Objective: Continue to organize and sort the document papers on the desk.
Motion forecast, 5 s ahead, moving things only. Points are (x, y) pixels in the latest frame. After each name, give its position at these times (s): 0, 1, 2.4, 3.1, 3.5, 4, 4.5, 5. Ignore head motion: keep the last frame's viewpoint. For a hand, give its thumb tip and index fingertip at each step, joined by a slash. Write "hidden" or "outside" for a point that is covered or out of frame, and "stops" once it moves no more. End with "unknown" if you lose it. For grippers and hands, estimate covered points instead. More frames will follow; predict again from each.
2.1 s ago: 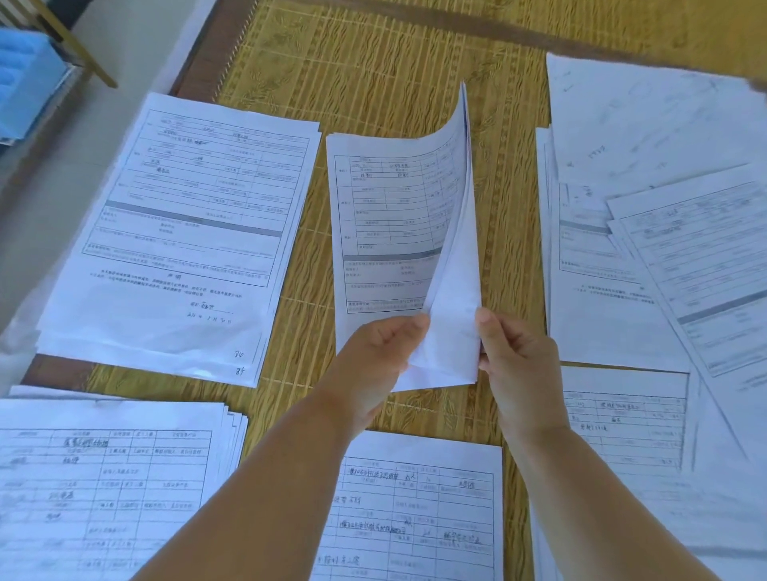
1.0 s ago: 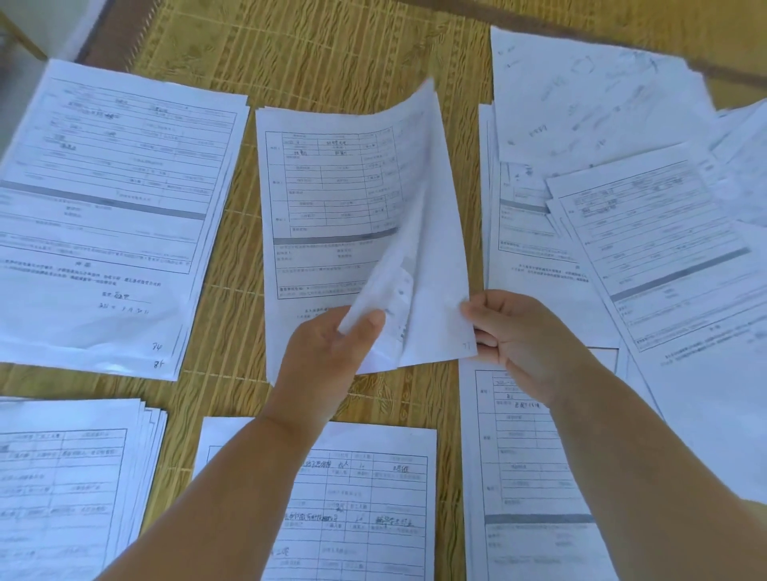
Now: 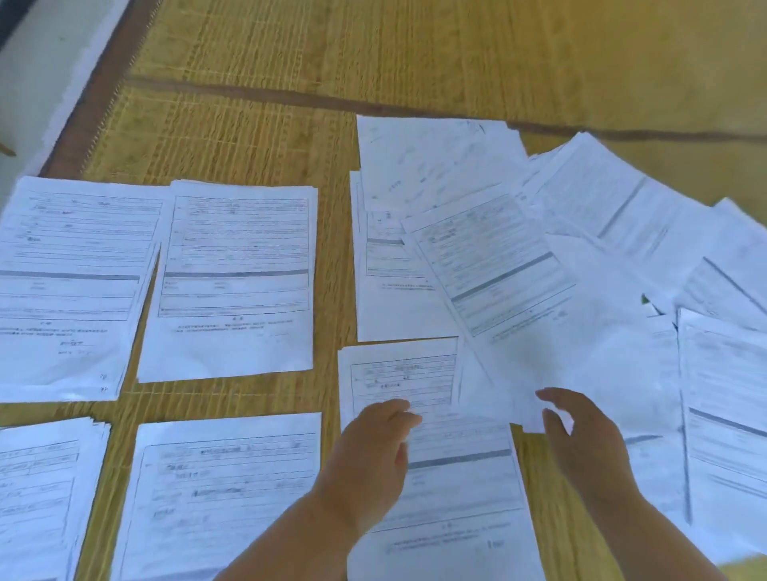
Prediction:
small set of printed forms: (501, 281) (498, 283) (497, 310) (501, 309) (498, 305) (606, 275) (617, 356) (557, 428)
left hand: (404, 431)/(424, 400) (555, 394)/(537, 350) (570, 372)/(557, 359) (553, 351)/(539, 373) (557, 413)/(555, 381) (534, 388)/(478, 330) (543, 453)/(552, 435) (475, 575)/(469, 527)
right hand: (547, 413)/(532, 394) (603, 316)/(594, 314) (571, 359)/(573, 374) (574, 363)/(582, 383) (578, 327)/(557, 350) (654, 374)/(648, 349) (686, 457)/(661, 428) (639, 551)/(635, 557)

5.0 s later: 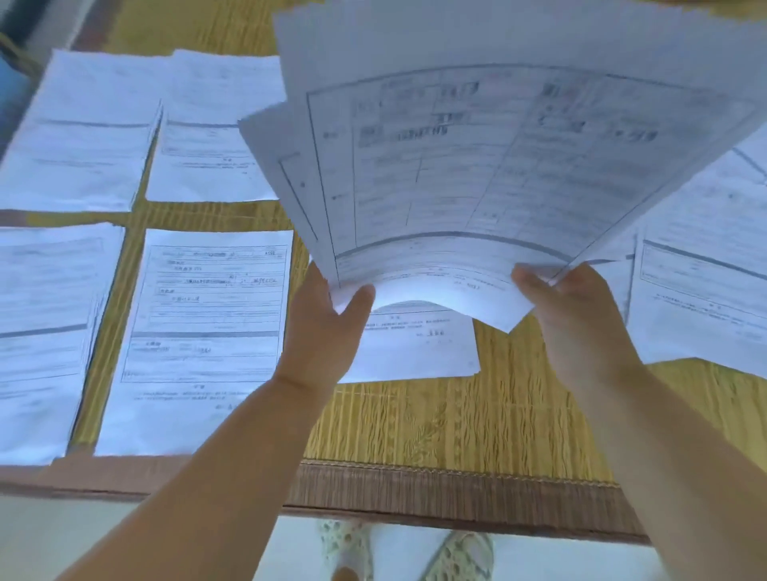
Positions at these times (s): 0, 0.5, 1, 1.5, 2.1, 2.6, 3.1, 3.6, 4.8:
small set of printed forms: (467, 204) (411, 213) (374, 266) (356, 224) (184, 277) (196, 298) (180, 316) (200, 313) (209, 310)
thick stack of printed forms: (42, 335) (42, 335) (42, 335) (42, 335) (42, 335) (4, 339) (34, 337) (52, 346) (59, 352)
left hand: (369, 284)/(364, 243) (321, 268)/(336, 243) (269, 443)/(252, 373) (238, 414)/(241, 377) (82, 442)/(43, 394) outside (4, 396)/(26, 419) (24, 408)/(52, 401) (95, 433)/(94, 405)
right hand: (513, 271)/(505, 268) (446, 258)/(455, 265) (401, 308)/(399, 305) (373, 278)/(370, 263) (215, 294)/(217, 288) (204, 326)/(223, 310) (173, 334)/(215, 314) (208, 337)/(220, 319) (235, 336)/(229, 319)

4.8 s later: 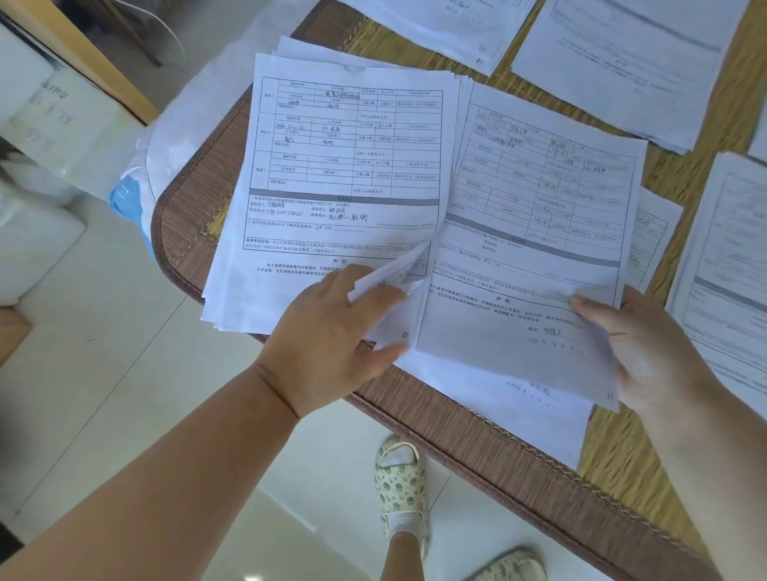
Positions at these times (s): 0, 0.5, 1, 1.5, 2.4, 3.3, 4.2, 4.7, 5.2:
small set of printed forms: (531, 246) (527, 244) (527, 244) (527, 244) (527, 244) (575, 332) hidden hidden hidden
thick stack of printed forms: (342, 206) (328, 195) (346, 193) (345, 197) (338, 111) (541, 222) (335, 168) (377, 124) hidden
left hand: (394, 333)/(395, 297) (368, 304)/(359, 306) (374, 325)/(386, 299) (360, 296)/(339, 305) (311, 237)/(310, 250) (529, 333)/(527, 284) (251, 147)/(242, 89) (631, 308)/(657, 293) outside
right hand: (568, 298)/(564, 273) (500, 259)/(488, 283) (390, 307)/(387, 322) (409, 304)/(401, 325) (627, 309)/(645, 326) (580, 271)/(557, 259) (451, 225)/(448, 213) outside/(762, 327) outside

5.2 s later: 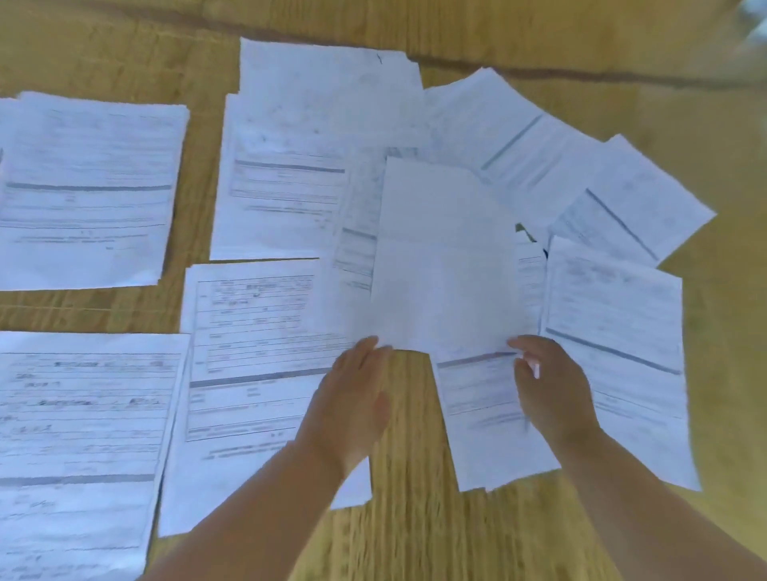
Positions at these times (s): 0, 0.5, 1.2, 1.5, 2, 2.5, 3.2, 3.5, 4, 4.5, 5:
blank creased sheets: (446, 258) (454, 257) (423, 219) (414, 269) (403, 265) (374, 255) (434, 222) (466, 206) (450, 283) (536, 181) (402, 159)
left hand: (384, 375)/(387, 329) (412, 291)/(365, 273) (360, 225)/(349, 258) (362, 289)/(349, 320) (340, 294)/(334, 317) (299, 278)/(308, 291) (390, 268)/(375, 235) (407, 248)/(406, 219) (388, 281)/(380, 270) (386, 295)/(336, 269) (309, 295)/(305, 272)
right hand: (524, 361)/(507, 340) (548, 359)/(526, 316) (570, 263)/(555, 266) (491, 318)/(488, 311) (479, 325)/(471, 326) (478, 323)/(471, 325) (500, 277)/(491, 263) (532, 235)/(505, 230) (479, 298)/(479, 281) (549, 247)/(547, 268) (354, 270)/(359, 296)

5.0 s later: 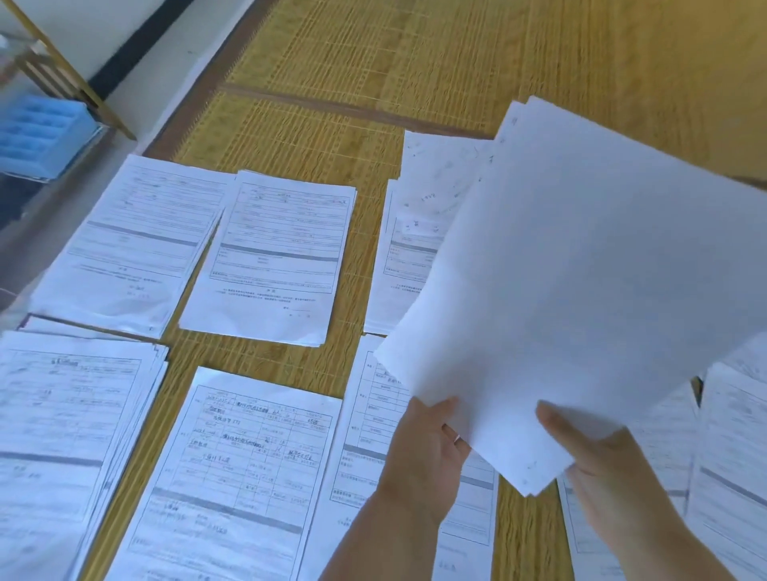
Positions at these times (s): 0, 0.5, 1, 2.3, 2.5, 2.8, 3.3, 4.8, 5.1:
blank creased sheets: (569, 287) (481, 286) (449, 308) (435, 268) (456, 287) (418, 294) (388, 297) hidden hidden
left hand: (462, 403)/(457, 376) (310, 349)/(301, 311) (274, 307)/(271, 315) (300, 325)/(289, 327) (297, 311)/(283, 322) (281, 293)/(255, 320) (270, 293)/(255, 322) (317, 312)/(326, 297) (368, 264)/(375, 248)
right hand: (529, 408)/(520, 423) (498, 350)/(494, 355) (468, 367)/(465, 375) (462, 319)/(460, 328) (475, 336)/(474, 329) (427, 339)/(428, 340) (380, 336)/(408, 337) (469, 335)/(451, 321) (508, 319)/(522, 292)

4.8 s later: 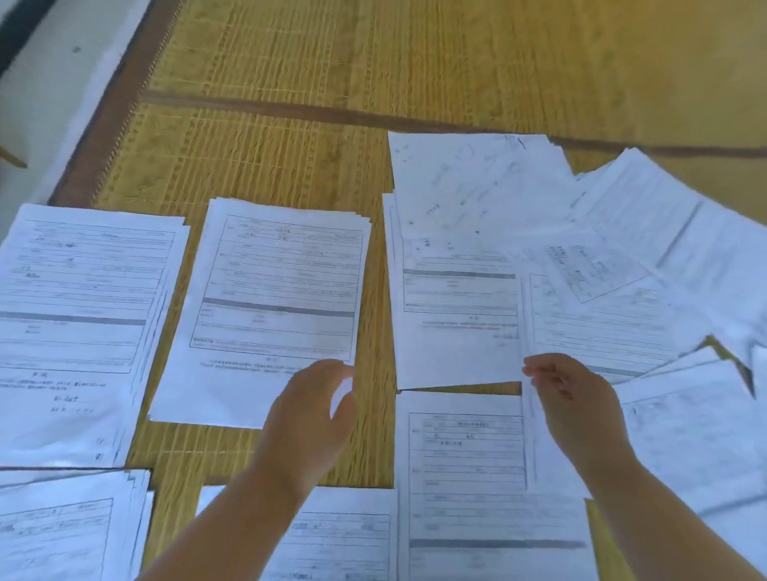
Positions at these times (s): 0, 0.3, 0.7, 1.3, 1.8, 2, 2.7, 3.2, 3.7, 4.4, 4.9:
sheets with handwritten scribbles: (482, 189) (482, 189) (482, 189) (504, 185) (550, 270) (565, 350) (556, 368) (543, 402) (541, 398) (542, 396) (542, 391)
left hand: (352, 383)/(355, 357) (400, 308)/(401, 285) (451, 272)/(433, 199) (433, 231)/(458, 198) (387, 303)/(443, 261) (378, 366)/(447, 315) (481, 408)/(453, 390) (465, 452)/(468, 458) (445, 451)/(452, 475) (440, 452)/(428, 485) (455, 448)/(450, 471)
right hand: (538, 377)/(520, 366) (567, 344)/(572, 308) (543, 320)/(548, 297) (543, 308)/(543, 293) (560, 308)/(538, 318) (651, 305)/(652, 312) (612, 426)/(598, 413) (601, 439)/(595, 439) (613, 441)/(606, 436) (607, 434)/(603, 427) (596, 428)/(594, 430)

